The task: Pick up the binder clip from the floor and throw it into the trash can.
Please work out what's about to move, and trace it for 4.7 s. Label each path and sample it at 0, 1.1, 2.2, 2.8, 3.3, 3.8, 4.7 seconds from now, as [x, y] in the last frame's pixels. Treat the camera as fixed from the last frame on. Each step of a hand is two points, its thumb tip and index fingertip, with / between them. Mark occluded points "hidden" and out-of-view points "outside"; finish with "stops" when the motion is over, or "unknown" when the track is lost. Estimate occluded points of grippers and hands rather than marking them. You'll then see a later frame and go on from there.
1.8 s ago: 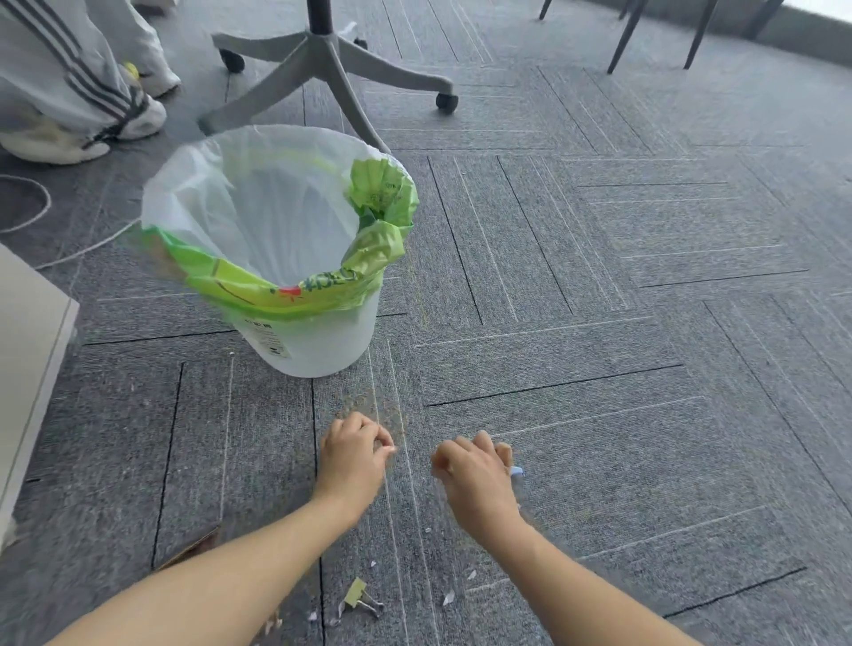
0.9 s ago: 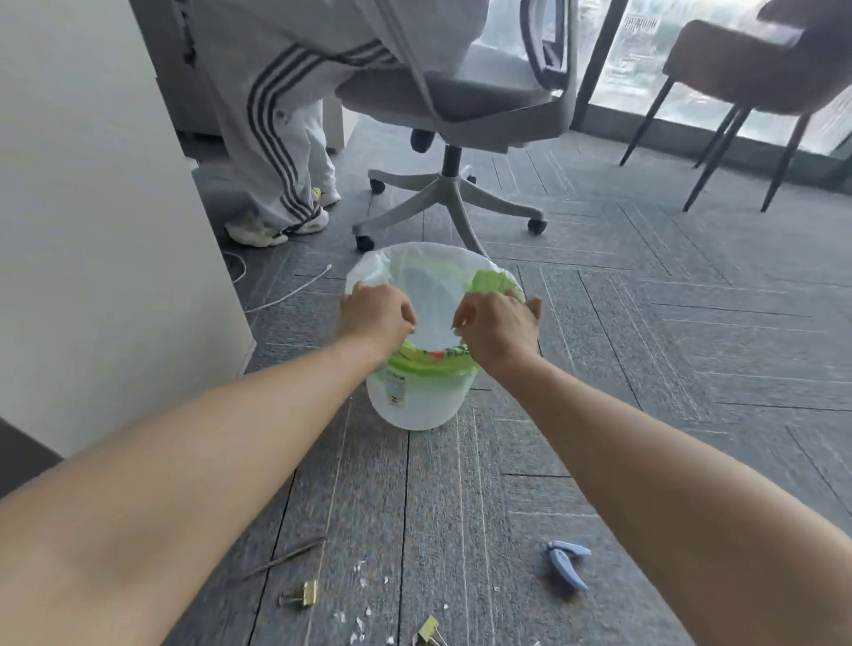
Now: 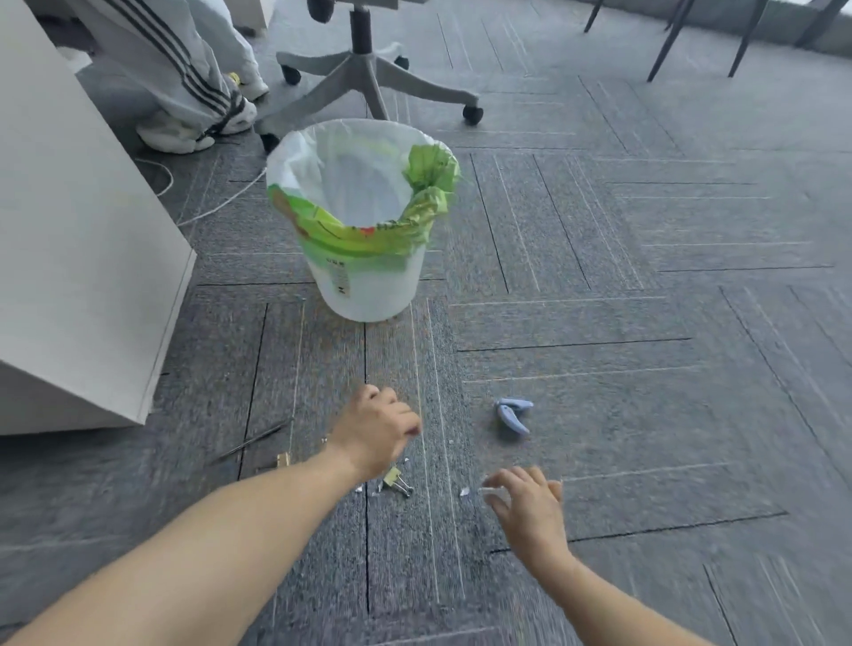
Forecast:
left hand: [416, 428]/[424, 426] [400, 454]/[403, 449] [414, 454]/[409, 456] [390, 403]/[387, 405] [392, 440]/[388, 442] [414, 456]/[405, 452] [411, 361]/[406, 359]
right hand: [483, 494]/[482, 486] [484, 477]/[485, 478] [484, 476]/[488, 469] [473, 462]/[473, 463] [450, 440]/[453, 437] [451, 438]/[452, 436] [440, 345]/[441, 344]

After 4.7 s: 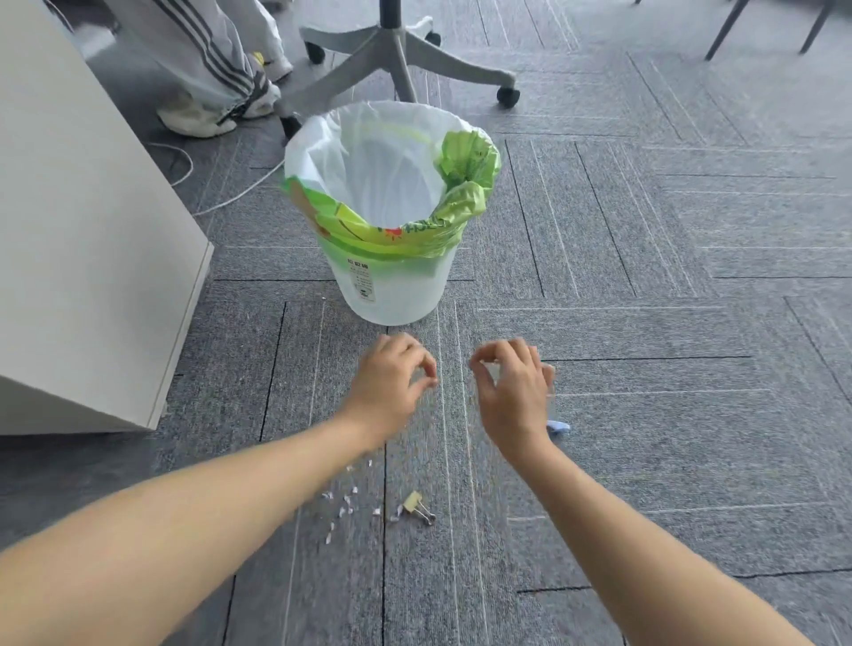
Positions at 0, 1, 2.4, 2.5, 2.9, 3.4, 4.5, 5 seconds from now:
left hand: [438, 379]/[433, 375] [361, 176]/[366, 174] [330, 501]/[334, 485] [328, 504]/[332, 488] [326, 512]/[329, 491] [331, 497]/[332, 480] [335, 493]/[332, 487] [326, 536]/[326, 532]
right hand: [471, 361]/[472, 360] [417, 178]/[400, 172] [380, 522]/[391, 500] [379, 518]/[393, 496] [381, 516]/[396, 498] [383, 509]/[391, 504] [366, 505]/[369, 500] [365, 513]/[367, 508]

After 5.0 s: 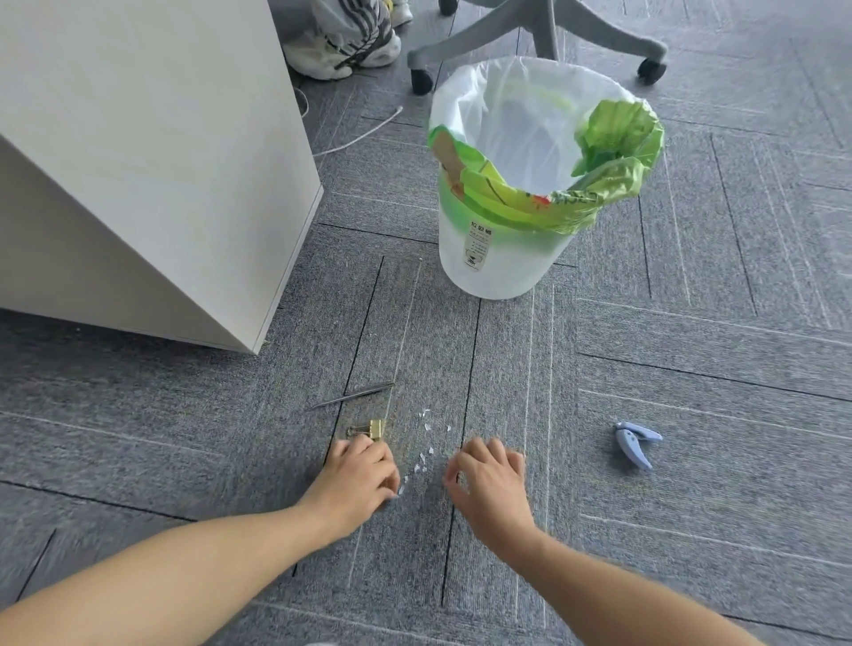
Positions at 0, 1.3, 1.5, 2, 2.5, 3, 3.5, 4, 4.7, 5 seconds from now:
small white paper scraps: [421, 462] [421, 462] [421, 462] [419, 464] [422, 465] [425, 460] [426, 457] [429, 457] [427, 464] [428, 444]
left hand: [404, 490]/[402, 486] [418, 474]/[410, 470] [416, 470]/[409, 467] [422, 466]/[413, 454] [426, 466]/[416, 451] [429, 461]/[420, 456] [430, 455]/[423, 439] [433, 456]/[424, 444] [435, 458]/[427, 456] [434, 437]/[429, 437]
right hand: [443, 478]/[443, 473] [425, 465]/[428, 463] [421, 463]/[424, 458] [418, 463]/[420, 445] [428, 453]/[426, 449] [432, 451]/[437, 440] [428, 446]/[434, 438] [440, 451]/[437, 444] [464, 445]/[462, 445] [472, 426]/[472, 423]

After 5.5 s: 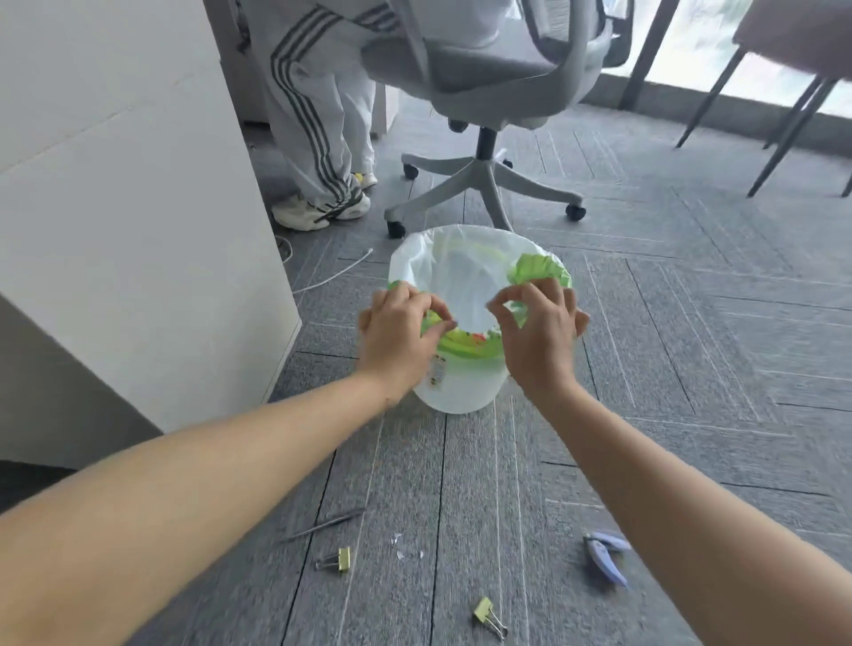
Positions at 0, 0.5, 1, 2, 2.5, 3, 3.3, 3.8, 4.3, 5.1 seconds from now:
left hand: [456, 319]/[449, 318] [461, 293]/[454, 297] [409, 436]/[412, 414] [407, 534]/[402, 525] [409, 530]/[401, 527] [400, 541]/[395, 541] [410, 555]/[405, 554] [409, 547]/[402, 538] [410, 547]/[402, 540] [417, 473]/[412, 468]
right hand: [491, 303]/[492, 304] [496, 296]/[494, 298] [453, 439]/[448, 427] [422, 547]/[426, 539] [419, 550]/[425, 543] [418, 542]/[420, 538] [436, 535]/[433, 536] [434, 535]/[432, 536] [434, 536]/[435, 536] [455, 464]/[458, 465]

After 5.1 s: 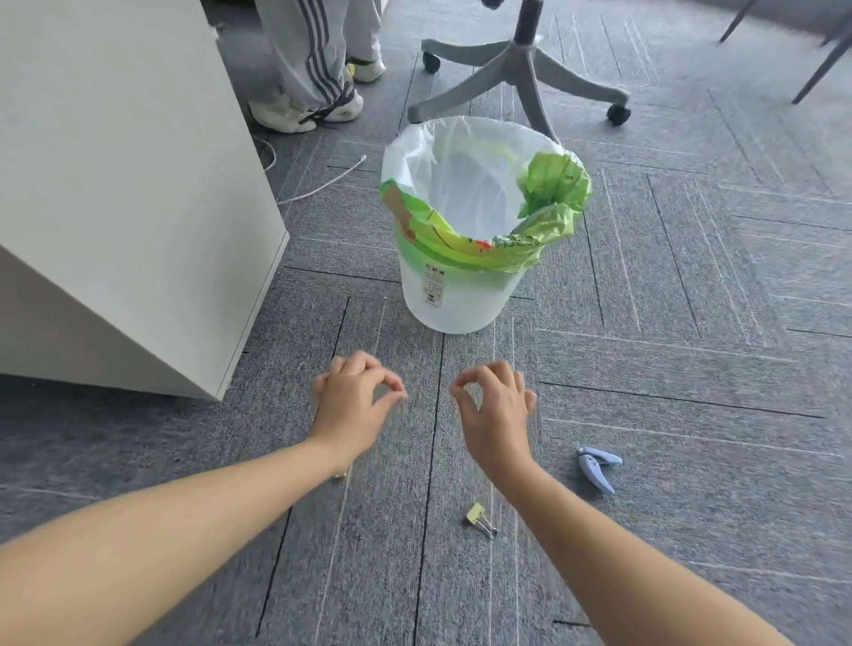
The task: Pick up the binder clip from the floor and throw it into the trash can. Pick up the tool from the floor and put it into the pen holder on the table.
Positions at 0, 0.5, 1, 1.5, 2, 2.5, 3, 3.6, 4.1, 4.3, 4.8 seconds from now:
light blue plier-shaped tool: [596, 468] [596, 468] [596, 468] [584, 464] [571, 460] [495, 463] [486, 463] [483, 500] [468, 420] [480, 347] hidden
thin dark pen: [310, 435] [310, 435] [310, 435] [310, 435] [323, 431] [335, 428] [340, 419] [346, 444] [379, 380] [376, 292] hidden
yellow binder clip: [477, 515] [477, 515] [477, 515] [477, 515] [477, 515] [477, 515] [477, 515] [472, 513] [454, 424] [462, 351] hidden
yellow binder clip: [342, 473] [342, 473] [342, 473] [342, 473] [342, 473] [342, 473] [342, 473] [340, 463] [395, 397] [406, 322] hidden
left hand: [412, 389]/[407, 384] [466, 179]/[473, 181] [479, 212]/[494, 181] [446, 425]/[451, 398] [377, 415]/[382, 401] [323, 431]/[323, 423] [321, 431]/[332, 429] [350, 473]/[345, 447] [404, 410]/[390, 404] [425, 337]/[395, 334] unknown
right hand: [452, 381]/[455, 382] [507, 193]/[521, 194] [522, 234]/[504, 217] [568, 463]/[578, 416] [557, 460]/[568, 446] [477, 476]/[486, 440] [473, 481]/[481, 458] [463, 520]/[479, 496] [445, 433]/[452, 413] [454, 364]/[462, 344] unknown

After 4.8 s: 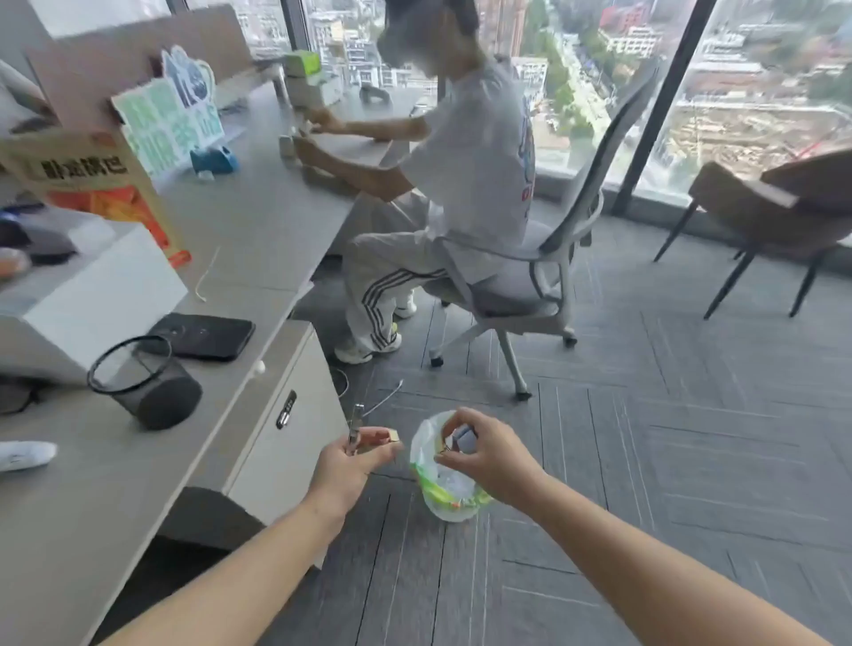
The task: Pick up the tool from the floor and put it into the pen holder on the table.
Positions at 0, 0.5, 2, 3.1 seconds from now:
light blue plier-shaped tool: [463, 438] [277, 99] [136, 297] [138, 365]
thin dark pen: [354, 429] outside [42, 313] [120, 367]
yellow binder clip: [441, 449] [252, 195] [128, 366] hidden
yellow binder clip: [393, 437] [119, 214] [92, 368] hidden
left hand: [402, 450]/[393, 442] [158, 253]/[159, 237] [29, 321]/[55, 320] [48, 377]/[49, 380]
right hand: [435, 457]/[445, 442] [275, 241]/[264, 192] [143, 313]/[139, 304] [130, 353]/[128, 338]

